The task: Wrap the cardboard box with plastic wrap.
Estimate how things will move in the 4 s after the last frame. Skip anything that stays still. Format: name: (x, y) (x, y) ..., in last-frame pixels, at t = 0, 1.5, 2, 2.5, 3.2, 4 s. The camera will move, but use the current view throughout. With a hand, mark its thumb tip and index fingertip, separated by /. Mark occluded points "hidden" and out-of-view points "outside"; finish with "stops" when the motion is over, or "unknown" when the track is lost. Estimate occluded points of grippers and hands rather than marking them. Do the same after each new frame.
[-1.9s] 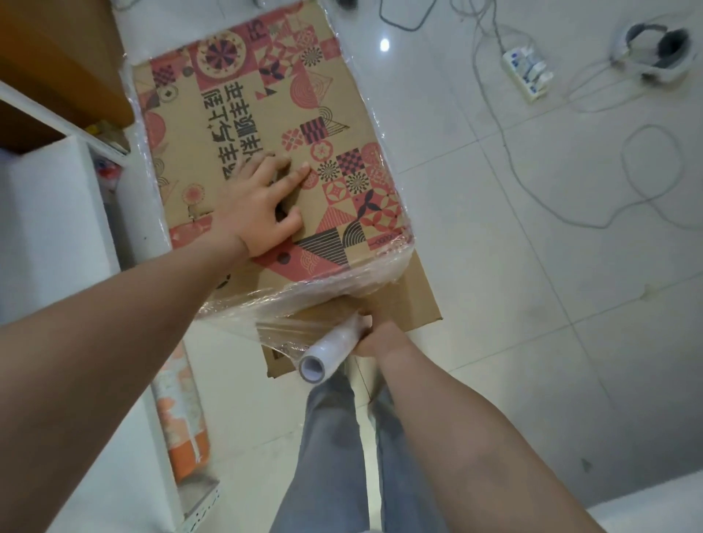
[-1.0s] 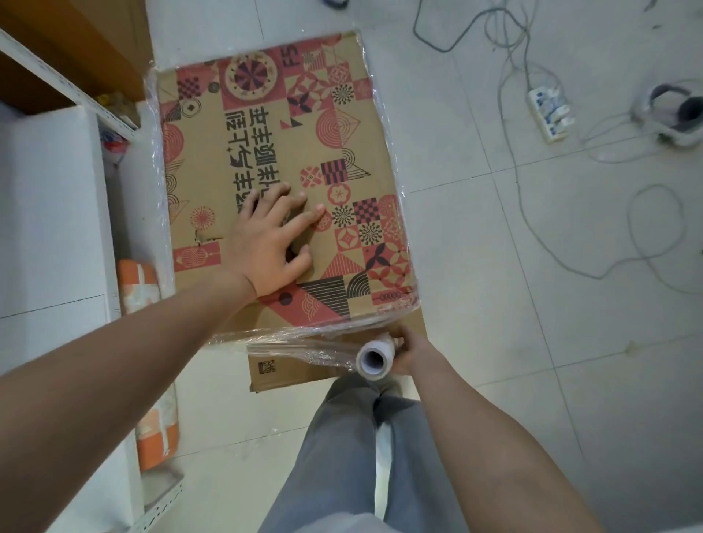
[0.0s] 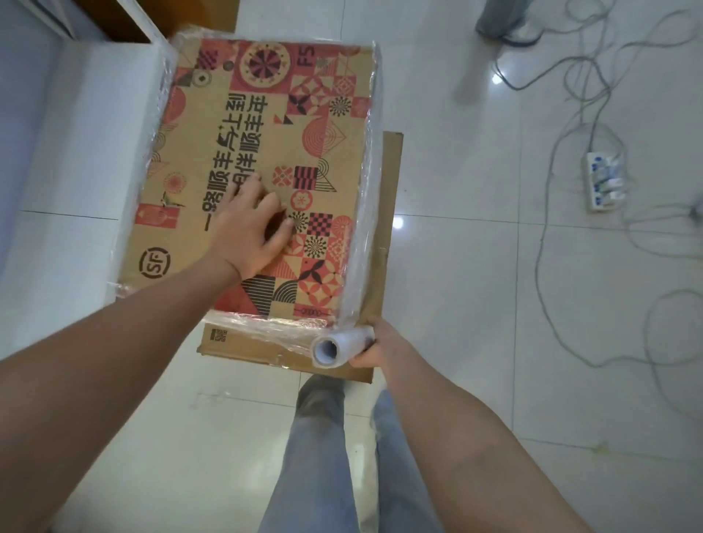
roll of clear plastic wrap: (343, 345) (390, 316) (402, 309) (384, 278) (413, 271) (410, 237)
left hand: (289, 220)/(272, 216) (298, 205)/(267, 181) (301, 178)/(267, 183) (302, 177)/(266, 183) (304, 176)/(273, 190) (305, 180)/(270, 186)
right hand: (350, 328)/(345, 338) (390, 270)/(384, 279) (396, 273)/(395, 287) (379, 254)/(377, 266) (382, 256)/(393, 259) (389, 211)/(393, 231)

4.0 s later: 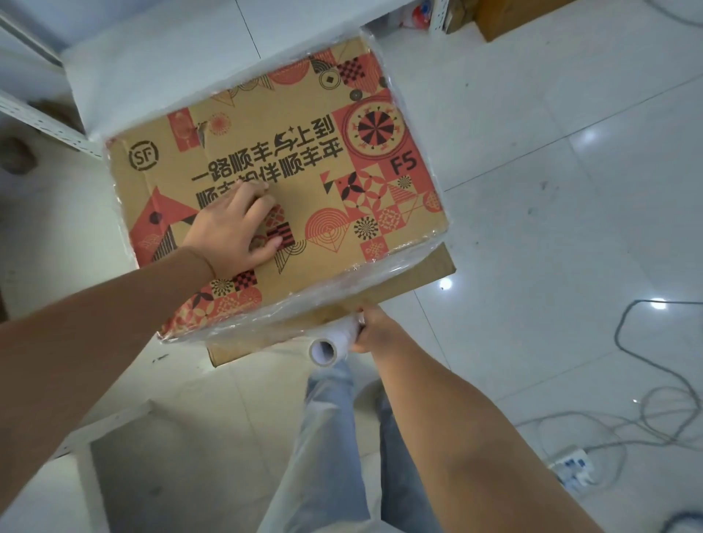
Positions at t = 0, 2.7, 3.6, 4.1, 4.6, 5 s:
roll of clear plastic wrap: (335, 340) hidden (458, 257) (448, 233) (452, 216) (460, 193)
left hand: (279, 236)/(266, 205) (342, 166)/(279, 160) (345, 164)/(286, 170) (346, 163)/(284, 169) (343, 162)/(281, 171) (342, 164)/(283, 178)

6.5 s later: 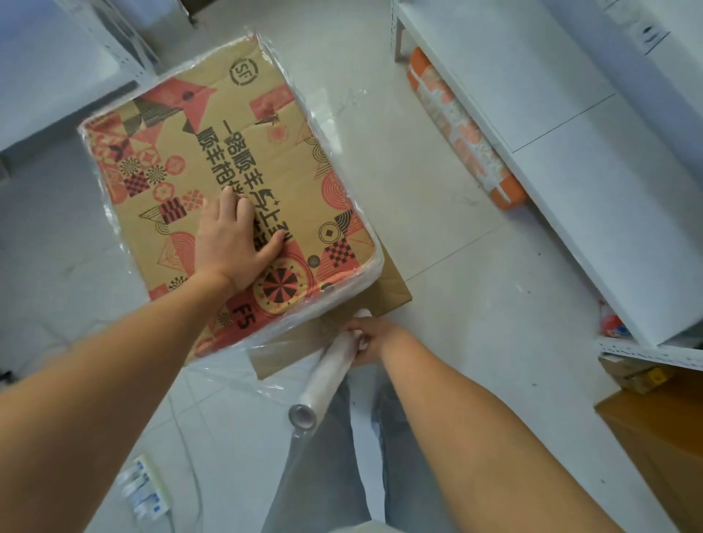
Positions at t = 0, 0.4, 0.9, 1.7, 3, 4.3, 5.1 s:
roll of clear plastic wrap: (330, 371) (335, 333) (350, 340) (371, 348) (398, 285) (396, 261) (387, 244)
left hand: (280, 230)/(242, 213) (279, 231)/(242, 218) (280, 232)/(247, 220) (279, 230)/(267, 191) (282, 209)/(255, 176) (279, 215)/(254, 169) (278, 215)/(251, 170)
right hand: (343, 329)/(342, 339) (345, 302)/(338, 307) (360, 299)/(356, 308) (353, 306)/(363, 323) (385, 253)/(392, 264) (376, 237)/(379, 244) (366, 221)/(376, 238)

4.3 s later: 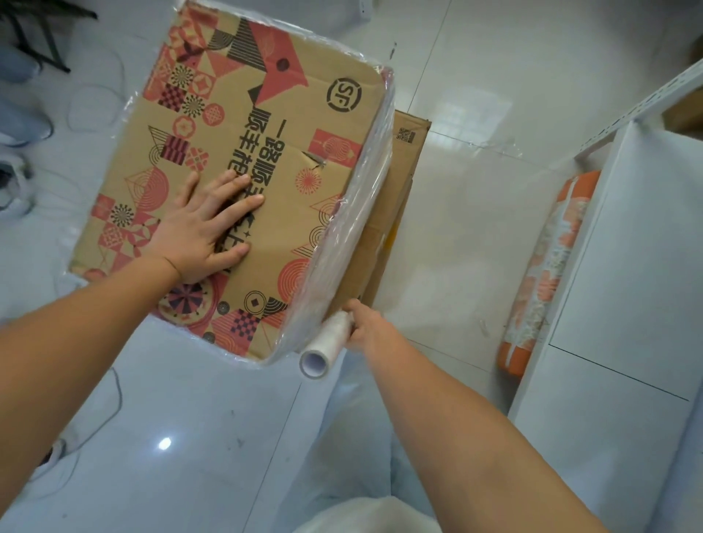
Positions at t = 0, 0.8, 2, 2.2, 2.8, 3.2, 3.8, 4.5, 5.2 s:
roll of clear plastic wrap: (327, 343) (332, 327) (341, 307) (349, 289) (340, 277) (366, 275) (370, 263) (389, 252) (410, 239)
left hand: (248, 241)/(263, 189) (249, 239)/(260, 187) (280, 203)/(250, 201) (278, 203)/(249, 202) (278, 204)/(250, 206) (278, 204)/(252, 207) (273, 205)/(246, 193) (272, 197)/(229, 169) (268, 195)/(224, 168)
right hand: (336, 310)/(335, 315) (337, 295)/(336, 310) (362, 297)/(361, 312) (364, 281)/(362, 298) (321, 264)/(323, 273) (354, 258)/(354, 267) (342, 244)/(353, 263) (369, 231)/(377, 236) (385, 208)/(398, 217)

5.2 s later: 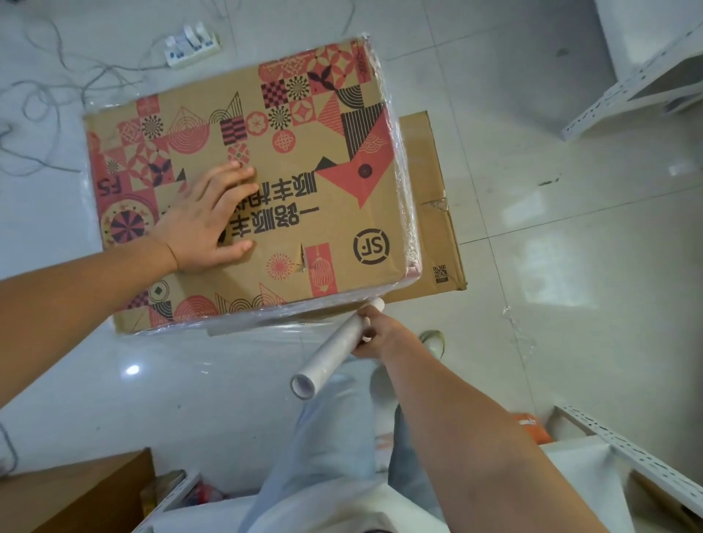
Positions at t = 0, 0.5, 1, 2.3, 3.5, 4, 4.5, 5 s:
roll of clear plastic wrap: (334, 353) (350, 331) (366, 314) (393, 312) (423, 295) (437, 278) (436, 265) (405, 264)
left hand: (253, 238)/(253, 181) (252, 232)/(246, 182) (278, 186)/(248, 179) (277, 183)/(248, 182) (270, 186)/(249, 194) (273, 181)/(248, 182) (272, 176)/(252, 181) (306, 156)/(257, 184)
right hand: (347, 313)/(349, 327) (351, 294)/(344, 307) (371, 287)/(367, 299) (394, 279)/(384, 298) (430, 268)/(414, 277) (444, 265)/(435, 268) (448, 251)/(443, 252) (406, 246)/(404, 259)

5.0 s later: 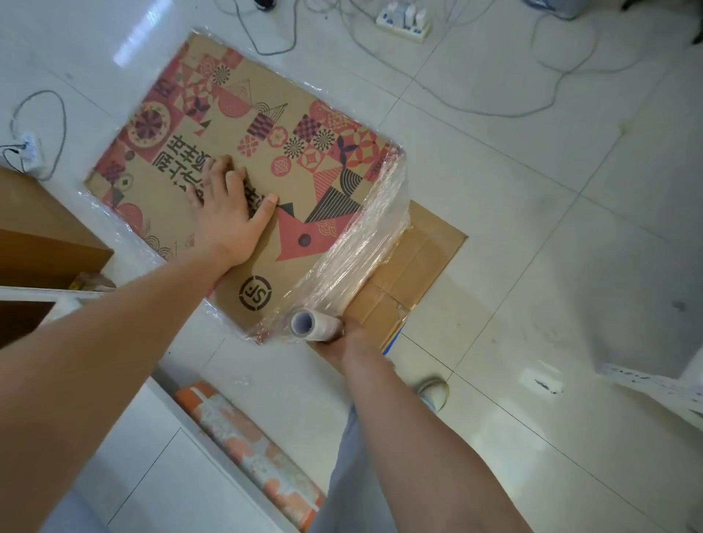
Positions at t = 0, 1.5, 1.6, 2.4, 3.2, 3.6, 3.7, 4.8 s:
roll of clear plastic wrap: (316, 325) (341, 313) (352, 323) (373, 296) (413, 302) (389, 261) (387, 257) (422, 235)
left hand: (273, 193)/(240, 177) (266, 193)/(236, 176) (266, 193)/(237, 174) (263, 192)/(236, 174) (264, 193)/(236, 178) (263, 186)/(232, 182) (264, 176)/(234, 179) (265, 164)/(249, 183)
right hand: (327, 315)/(324, 321) (352, 295)/(356, 305) (364, 294)/(365, 306) (368, 275)/(368, 293) (402, 260)/(406, 279) (386, 247)/(398, 262) (384, 242)/(398, 252) (394, 215)/(404, 238)

